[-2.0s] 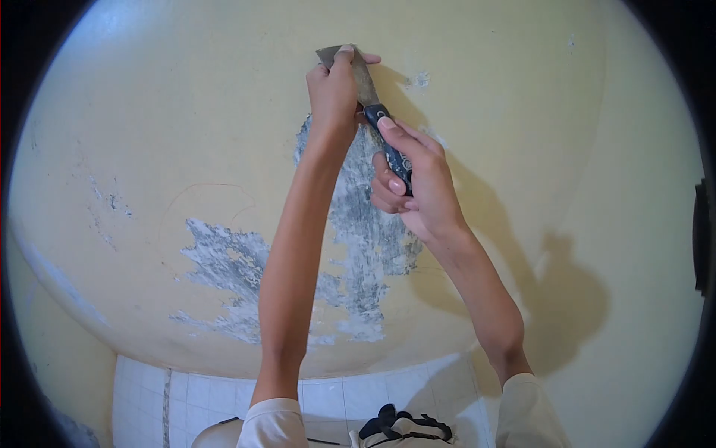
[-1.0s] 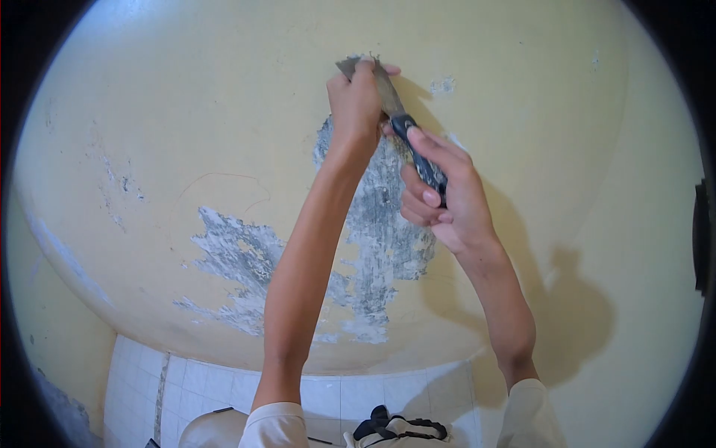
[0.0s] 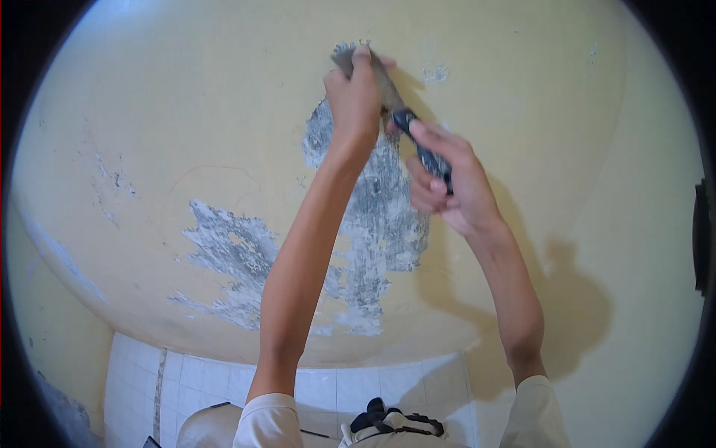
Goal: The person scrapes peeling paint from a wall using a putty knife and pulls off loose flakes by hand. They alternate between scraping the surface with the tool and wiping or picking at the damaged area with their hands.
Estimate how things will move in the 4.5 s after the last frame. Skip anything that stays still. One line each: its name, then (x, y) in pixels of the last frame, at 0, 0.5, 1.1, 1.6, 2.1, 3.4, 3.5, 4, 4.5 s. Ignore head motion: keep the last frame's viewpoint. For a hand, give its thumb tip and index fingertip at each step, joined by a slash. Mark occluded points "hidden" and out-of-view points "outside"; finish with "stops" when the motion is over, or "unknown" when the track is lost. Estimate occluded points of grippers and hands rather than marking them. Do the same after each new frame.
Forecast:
putty knife with dark handle: (398, 110) (402, 123) (397, 87) (386, 95) (448, 317) (307, 342) (299, 337) (279, 316) (282, 328)
left hand: (362, 50)/(382, 59) (363, 63)/(383, 71) (365, 33)/(389, 44) (364, 36)/(382, 58) (369, 43)/(369, 20) (298, 311)/(314, 328) (289, 309)/(304, 327) (284, 295)/(291, 314) (288, 307)/(294, 323)
right hand: (421, 117)/(396, 124) (422, 139)/(401, 151) (419, 113)/(393, 121) (403, 108)/(378, 113) (453, 328)/(443, 328) (356, 70)/(358, 22) (349, 83)/(354, 35) (360, 53)/(358, 39) (359, 50)/(358, 41)

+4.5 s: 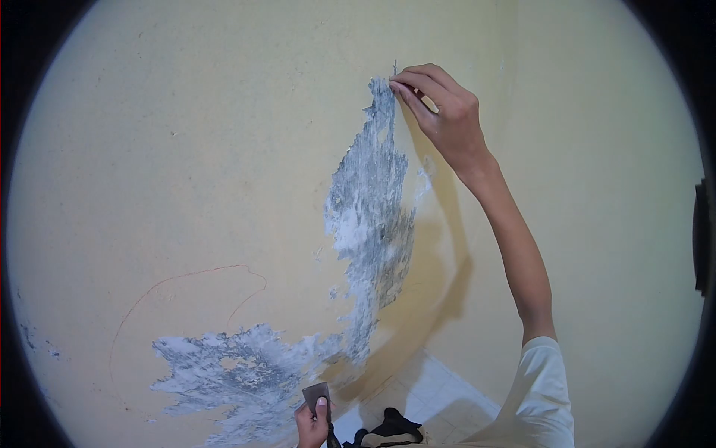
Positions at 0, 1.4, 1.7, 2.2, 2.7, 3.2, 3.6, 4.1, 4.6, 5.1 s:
putty knife with dark handle: (327, 421) (320, 424) (320, 427) (320, 429) (321, 427) (324, 421) (326, 424) (338, 414) (416, 255) (433, 184)
left hand: (319, 398)/(330, 409) (314, 402)/(323, 411) (313, 405)/(322, 414) (314, 408)/(323, 416) (314, 407)/(322, 416) (318, 402)/(326, 411) (320, 403)/(328, 411) (322, 388)/(333, 392) (402, 193)/(402, 199) (400, 123)/(399, 123)
right hand: (398, 89)/(400, 79) (424, 58)/(436, 65) (409, 63)/(416, 75) (407, 72)/(410, 71) (403, 79)/(404, 69) (399, 73)/(406, 74) (422, 83)/(431, 92) (434, 211)/(432, 221) (436, 268)/(412, 289) (456, 179)/(442, 213)

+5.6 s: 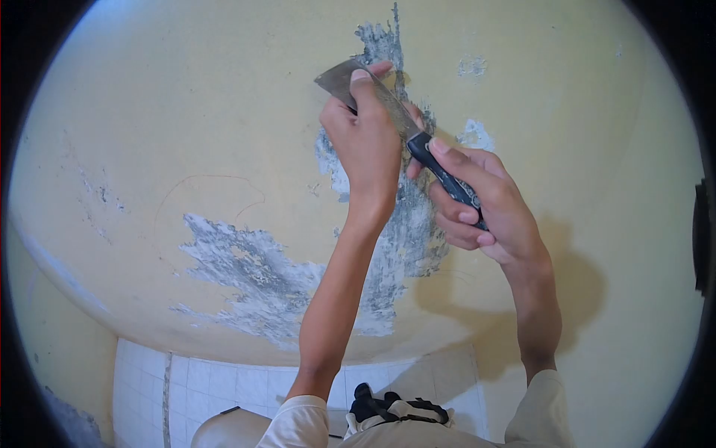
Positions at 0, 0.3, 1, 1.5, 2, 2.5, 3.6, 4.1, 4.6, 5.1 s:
putty knife with dark handle: (414, 137) (409, 144) (387, 133) (382, 127) (377, 150) (388, 141) (420, 129) (419, 126) (414, 123) (410, 121)
left hand: (363, 71)/(388, 67) (357, 72)/(386, 69) (354, 59)/(386, 64) (354, 56)/(391, 64) (352, 73)/(389, 81) (355, 56)/(393, 66) (368, 65)/(396, 62) (368, 62)/(393, 59) (369, 57)/(398, 58) (364, 50)/(394, 53)
right hand: (443, 134)/(415, 175) (437, 147)/(410, 186) (415, 141)/(382, 172) (408, 137)/(370, 164) (401, 162)/(370, 192) (409, 147)/(376, 180) (450, 132)/(425, 167) (449, 131)/(424, 166) (445, 129)/(420, 165) (440, 123)/(409, 158)

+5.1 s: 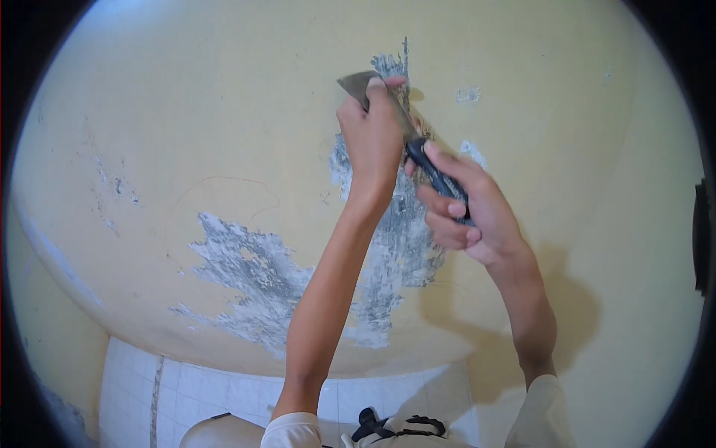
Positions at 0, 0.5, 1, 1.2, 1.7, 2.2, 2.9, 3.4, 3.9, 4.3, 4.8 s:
putty knife with dark handle: (414, 140) (463, 187) (426, 368) (433, 347) (402, 338) (405, 327) (416, 150) (415, 146) (417, 133) (418, 149) (422, 146)
left hand: (379, 79)/(403, 82) (372, 76)/(374, 80) (448, 168)/(448, 115) (411, 115)/(376, 70) (356, 87)/(366, 5) (351, 44)/(334, 16) (399, 80)/(428, 95) (390, 80)/(425, 87) (390, 71)/(429, 77) (391, 77)/(430, 83) (398, 84)/(433, 90)
right hand: (438, 143)/(413, 170) (484, 198)/(451, 219) (431, 373)/(420, 384) (439, 352)/(427, 365) (408, 343)/(398, 354) (405, 335)/(397, 344) (424, 161)/(403, 182) (418, 153)/(402, 180) (413, 135)/(396, 164) (416, 156)/(404, 181) (417, 152)/(407, 175)

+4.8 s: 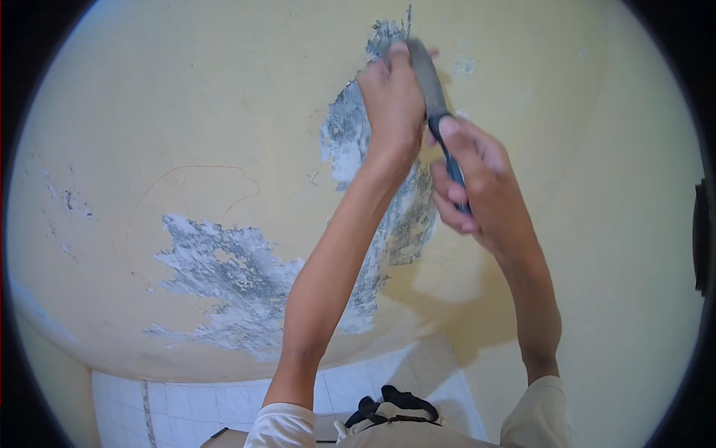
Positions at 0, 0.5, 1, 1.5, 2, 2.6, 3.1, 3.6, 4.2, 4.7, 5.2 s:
putty knife with dark handle: (437, 114) (430, 89) (431, 93) (432, 93) (428, 94) (537, 166) (496, 294) (477, 301) (445, 119) (437, 84) (450, 95)
left hand: (405, 50)/(438, 59) (393, 27)/(428, 39) (396, 29)/(433, 43) (397, 23)/(430, 33) (394, 24)/(425, 37) (381, 8)/outside (466, 137)/(465, 95) (493, 136)/(488, 109) (421, 47)/(442, 71) (416, 18)/(450, 40) (427, 33)/(461, 54)
right hand: (446, 119)/(429, 145) (443, 89)/(422, 120) (447, 94)/(423, 124) (445, 87)/(423, 118) (440, 89)/(423, 121) (543, 177)/(518, 183) (498, 299)/(489, 309) (479, 307)/(472, 316) (463, 131)/(436, 145) (447, 86)/(422, 108) (460, 100)/(439, 118)

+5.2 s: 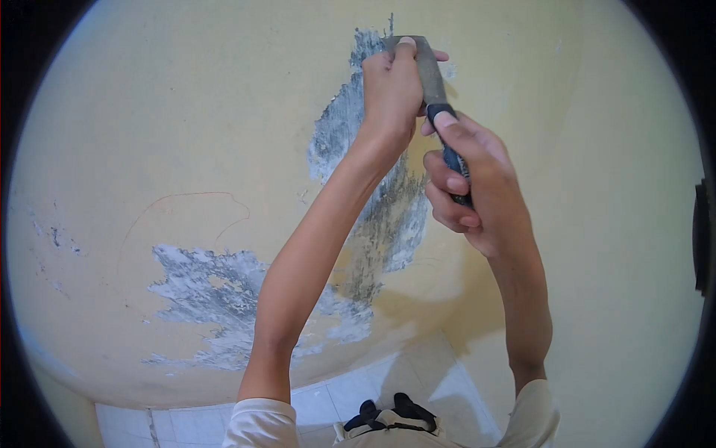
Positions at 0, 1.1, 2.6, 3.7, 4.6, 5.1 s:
putty knife with dark handle: (437, 105) (439, 102) (445, 87) (452, 82) (444, 69) (504, 177)
left hand: (410, 42)/(444, 61) (409, 35)/(442, 50) (413, 27)/(441, 44) (414, 30)/(443, 45) (404, 0)/(437, 24) (456, 127)/(460, 91)
right hand: (451, 113)/(430, 131) (444, 108)/(431, 132) (454, 106)/(443, 131) (471, 86)/(460, 112) (457, 70)/(445, 97) (505, 188)/(484, 193)

